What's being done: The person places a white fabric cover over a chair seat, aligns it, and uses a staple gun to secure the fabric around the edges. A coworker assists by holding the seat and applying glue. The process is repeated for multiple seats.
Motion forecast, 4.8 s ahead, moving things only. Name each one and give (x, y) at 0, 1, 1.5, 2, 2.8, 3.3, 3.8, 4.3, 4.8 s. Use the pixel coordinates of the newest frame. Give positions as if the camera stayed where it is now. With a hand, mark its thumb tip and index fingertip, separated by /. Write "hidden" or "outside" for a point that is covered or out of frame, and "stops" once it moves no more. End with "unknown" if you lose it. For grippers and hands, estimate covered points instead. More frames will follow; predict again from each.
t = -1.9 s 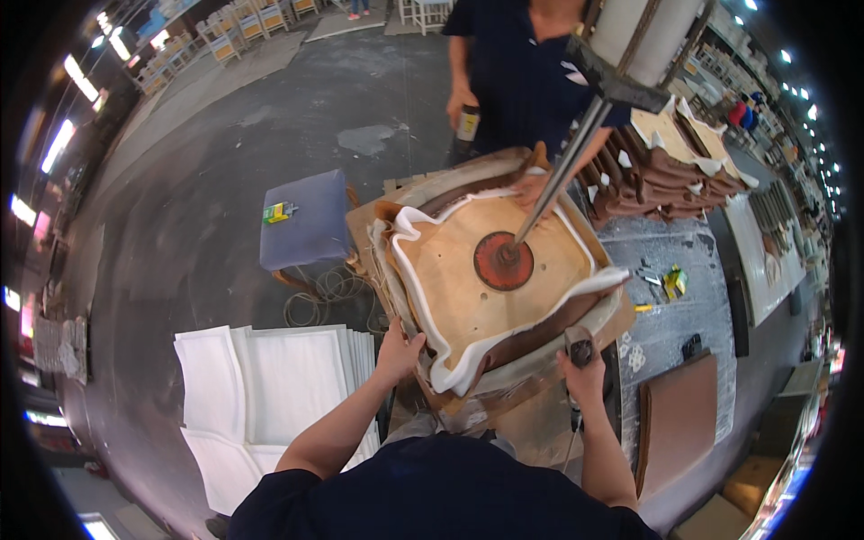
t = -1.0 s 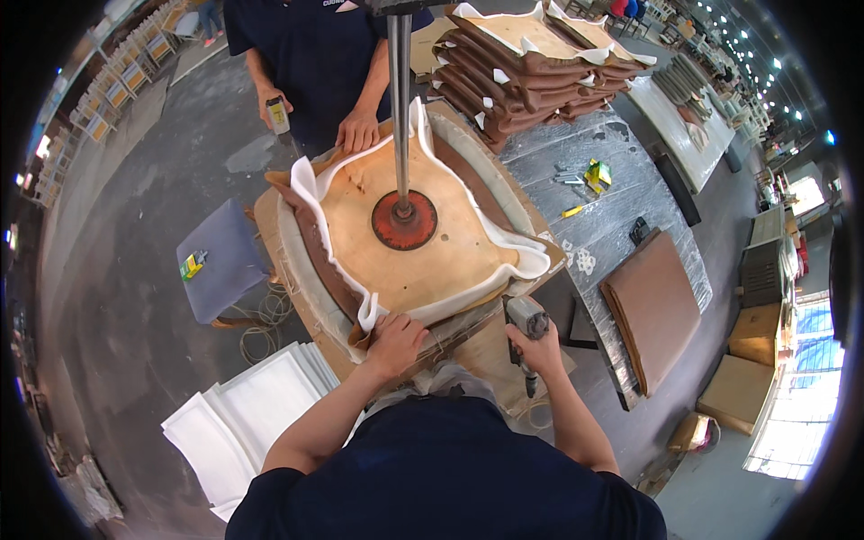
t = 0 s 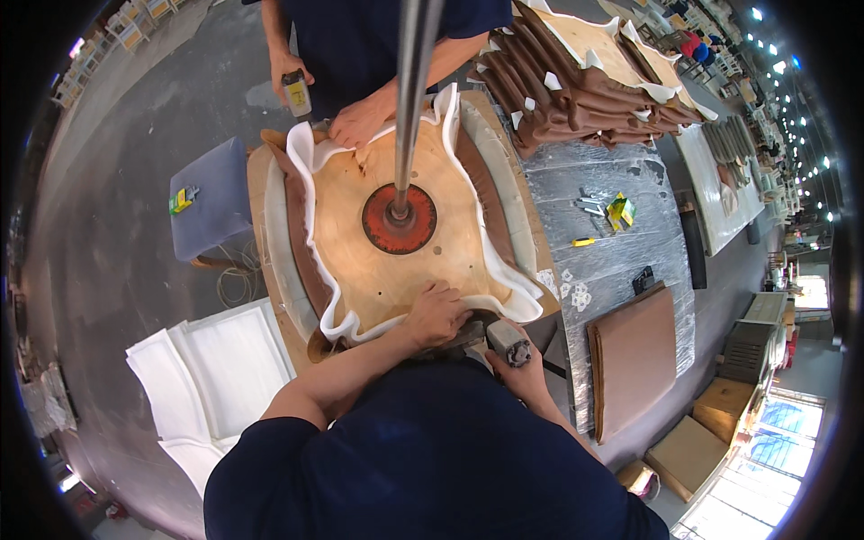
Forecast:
grey pneumatic staple gun: (506, 346) (500, 310) (496, 311) (494, 322) (493, 330) (493, 333) (499, 335) (457, 348) (449, 338)
left hand: (470, 319)/(463, 314) (470, 309)/(463, 303) (467, 303)/(464, 294) (456, 296)/(453, 287) (400, 337)/(391, 331) (395, 342)/(388, 330) (413, 339)/(405, 334) (413, 331)/(407, 329) (414, 328)/(408, 327)
right hand: (487, 354)/(502, 320) (481, 310)/(491, 320) (477, 312)/(486, 321) (475, 325)/(482, 327) (470, 334)/(488, 312) (469, 336)/(491, 308) (474, 338)/(494, 311) (432, 355)/(446, 337) (423, 344)/(437, 326)

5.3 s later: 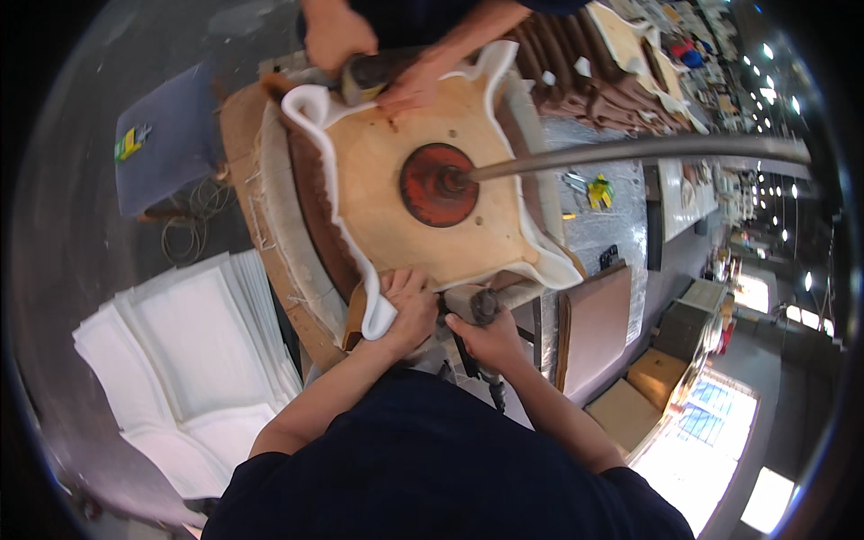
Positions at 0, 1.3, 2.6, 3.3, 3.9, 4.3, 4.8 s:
grey pneumatic staple gun: (474, 315) (527, 285) (515, 293) (508, 295) (502, 292) (500, 298) (499, 302)
left hand: (433, 305)/(431, 298) (490, 278)/(489, 268) (476, 285)/(473, 274) (470, 290)/(464, 274) (462, 287)/(459, 272) (456, 284)/(454, 273) (453, 298)/(452, 242)
right hand: (449, 320)/(458, 301) (508, 289)/(515, 293) (492, 299)/(499, 294) (484, 298)/(494, 297) (479, 296)/(490, 300) (475, 305)/(485, 310) (474, 305)/(484, 308)

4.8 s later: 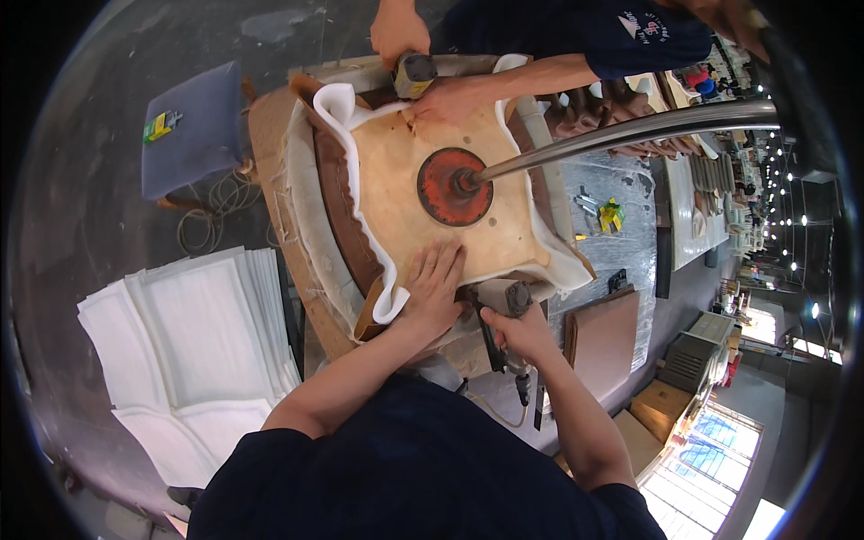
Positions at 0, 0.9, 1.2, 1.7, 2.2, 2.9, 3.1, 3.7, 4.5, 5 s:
grey pneumatic staple gun: (505, 308) (507, 311) (505, 306) (501, 305) (526, 377) (569, 305) (574, 281) (561, 284) (573, 283) (573, 283)
left hand: (461, 304)/(463, 248) (449, 294)/(461, 249) (448, 295)/(461, 250) (446, 293)/(460, 252) (467, 355)/(484, 326) (451, 336)/(457, 303) (451, 327)/(466, 295) (438, 337)/(450, 305) (462, 329)/(463, 300) (465, 327)/(465, 302)
right hand: (481, 308)/(490, 314) (484, 312)/(490, 315) (482, 308)/(489, 314) (477, 309)/(489, 318) (509, 370)/(513, 369) (569, 285)/(568, 289) (572, 270)/(572, 272) (569, 278)/(568, 283) (543, 223)/(551, 216) (545, 216)/(556, 203)

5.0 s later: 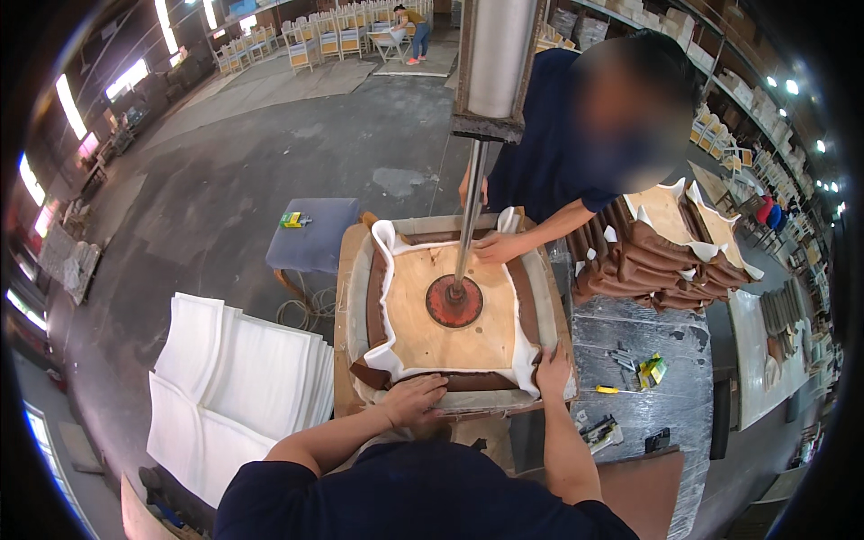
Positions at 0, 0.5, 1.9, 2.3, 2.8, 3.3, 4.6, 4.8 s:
plywood chair seat with brown leather cover: (452, 308) (452, 308) (456, 315) (476, 314) (501, 322) (500, 277) stops
left hand: (442, 413)/(447, 390) (440, 413)/(444, 391) (439, 416)/(455, 397) (438, 413)/(454, 398) (451, 414)/(469, 401) (442, 424)/(461, 395) (472, 401)/(480, 378) (488, 407)/(484, 383)
right hand: (544, 344)/(561, 337) (542, 347)/(557, 339) (541, 381)/(554, 379) (530, 381)/(533, 375) (544, 383)/(554, 366) (601, 476)/(599, 477) (629, 478)/(631, 480) (628, 487)/(633, 488)

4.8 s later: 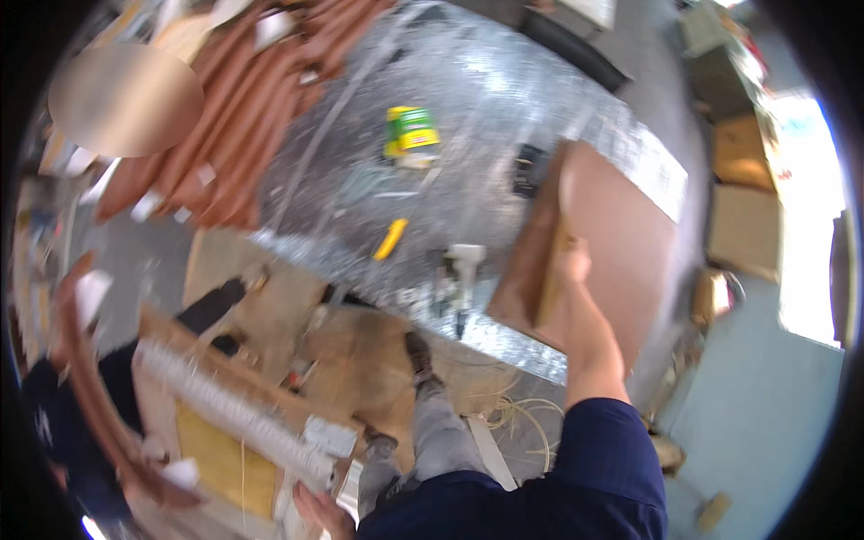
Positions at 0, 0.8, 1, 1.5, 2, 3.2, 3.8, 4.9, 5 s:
square padded rotating seat mold: (227, 459) (251, 489) (238, 473) (241, 478) (241, 465) (225, 455) (226, 453) (259, 455) (259, 455)
brown leather sheet with tan backing: (603, 252) (591, 256) (594, 285) (588, 338) (589, 397) outside outside outside outside
left hand: (320, 478)/(295, 467) (328, 479)/(298, 470) (331, 483)/(299, 474) (343, 493)/(309, 480) (340, 457)/(299, 442) (332, 504)/(302, 496) (308, 522)/(285, 515) outside outside
right hand: (567, 255)/(573, 247) (640, 303)/(654, 296) (613, 339)/(618, 333) (632, 381)/(638, 371) (765, 451)/(770, 429) unknown

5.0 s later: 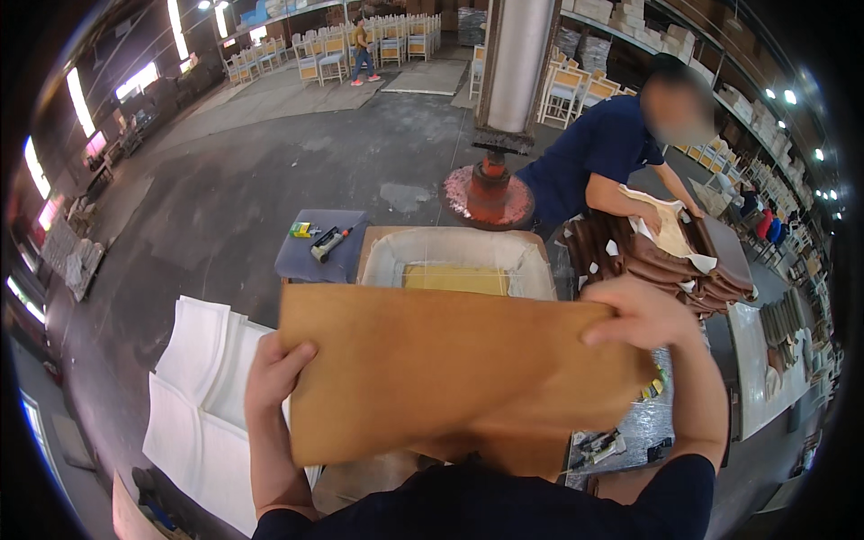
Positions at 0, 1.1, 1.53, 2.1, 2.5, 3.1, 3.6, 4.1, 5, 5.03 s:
brown leather sheet with tan backing: (459, 371) (461, 332) (462, 330) (463, 326) (452, 325) (427, 334) (401, 325) hidden hidden hidden
left hand: (312, 348)/(318, 339) (346, 371)/(347, 373) (356, 359)/(355, 361) (360, 383)/(362, 382) (361, 379)/(365, 379) (364, 389)/(363, 395) (295, 462)/(296, 471) (266, 478)/(249, 471) (267, 470)/(251, 451) (265, 469)/(249, 450)
right hand: (587, 347)/(592, 325) (564, 363)/(564, 365) (561, 330)/(565, 334) (571, 336)/(571, 343) (575, 342)/(576, 347) (490, 348)/(490, 337) (402, 398)/(404, 387) (410, 402)/(424, 382) stops

